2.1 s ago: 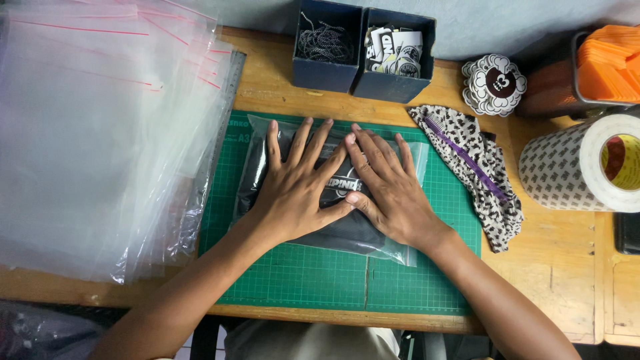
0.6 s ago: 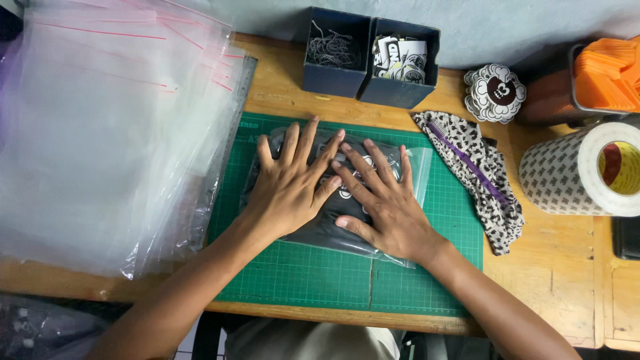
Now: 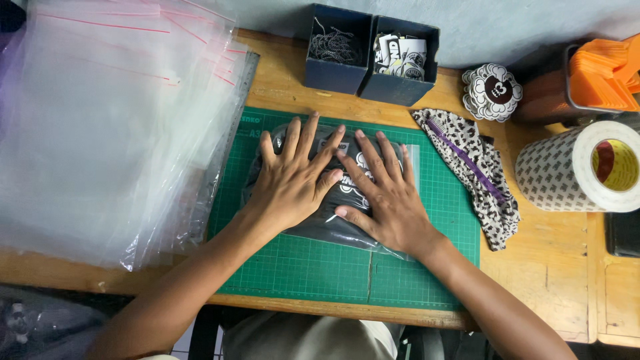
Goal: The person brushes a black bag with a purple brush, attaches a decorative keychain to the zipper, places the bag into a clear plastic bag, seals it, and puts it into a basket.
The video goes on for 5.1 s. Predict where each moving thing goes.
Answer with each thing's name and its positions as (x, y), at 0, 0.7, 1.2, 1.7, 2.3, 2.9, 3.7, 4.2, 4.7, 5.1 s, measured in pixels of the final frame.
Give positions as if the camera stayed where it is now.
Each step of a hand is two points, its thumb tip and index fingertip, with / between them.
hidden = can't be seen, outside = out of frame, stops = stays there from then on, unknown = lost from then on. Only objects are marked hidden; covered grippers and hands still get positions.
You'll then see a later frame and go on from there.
black item in clear plastic bag: (330, 188) (334, 188) (318, 166) (321, 165) (320, 165) (319, 163) (319, 162) (311, 166) stops
leopard print cloth: (474, 172) (474, 172) (474, 172) (474, 172) (474, 172) (474, 172) (474, 172) (475, 170) (403, 202) (390, 196)
purple toothbrush: (465, 160) (465, 160) (465, 160) (465, 160) (465, 151) (478, 150) (496, 150) hidden hidden hidden
left hand: (341, 177)/(344, 133) (344, 179)/(343, 142) (355, 198)/(355, 138) (349, 184)/(358, 137) (362, 197)/(373, 167) (364, 201)/(373, 173) (363, 201)/(370, 171) (374, 209)/(385, 176) (387, 179)/(381, 158) (369, 163)/(355, 125)
right hand: (337, 217)/(339, 158) (339, 216)/(338, 164) (357, 199)/(345, 157) (366, 202)/(364, 149) (449, 147)/(459, 144) (487, 149)/(485, 140) (467, 164)/(478, 144) (513, 155)/(508, 150) (456, 163)/(456, 156) (449, 147)/(447, 142)

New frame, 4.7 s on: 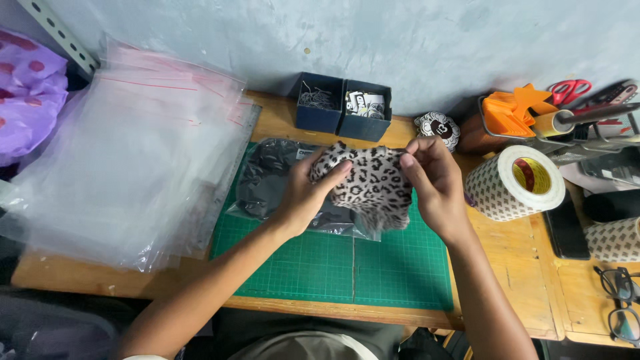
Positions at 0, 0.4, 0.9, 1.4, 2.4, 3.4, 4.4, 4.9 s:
black item in clear plastic bag: (298, 188) (298, 188) (308, 184) (309, 185) (306, 189) (321, 190) (330, 182) (333, 183)
leopard print cloth: (368, 182) (359, 182) (371, 169) (367, 170) (343, 189) (261, 206) (345, 182) (401, 166)
left hand: (358, 173)/(354, 165) (344, 163)/(334, 141) (334, 191)/(319, 152) (331, 190)/(321, 155) (364, 207)/(364, 171) (270, 233)/(269, 195) (321, 179)/(314, 140) (346, 212)/(343, 166)
right hand: (406, 163)/(406, 160) (403, 157)/(402, 155) (331, 191)/(349, 151) (325, 194)/(351, 154) (377, 173)/(375, 148) (388, 175)/(387, 160) (314, 214)/(322, 174) (397, 175)/(402, 157)

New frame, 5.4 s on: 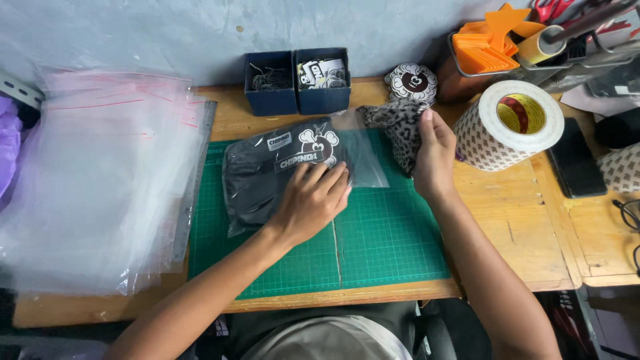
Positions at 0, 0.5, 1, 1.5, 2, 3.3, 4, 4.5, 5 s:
black item in clear plastic bag: (298, 170) (293, 121) (317, 185) (313, 183) (319, 186) (324, 184) (304, 185) (270, 120) (317, 173)
leopard print cloth: (402, 130) (412, 131) (321, 142) (279, 143) (290, 152) (359, 170) (403, 136) (428, 149) (428, 149)
left hand: (347, 193)/(350, 179) (245, 146)/(256, 126) (250, 204)/(254, 188) (252, 215)/(232, 166) (261, 220)/(253, 173) (316, 212)/(299, 157) (339, 248)/(341, 191) (240, 155)/(269, 129) (253, 152)/(263, 156)
right hand: (425, 117)/(409, 123) (430, 109)/(412, 112) (327, 190)/(312, 162) (261, 164)/(263, 135) (296, 195)/(304, 154) (336, 236)/(354, 185) (427, 129)/(417, 107) (399, 141)/(365, 151) (379, 153)/(376, 141)

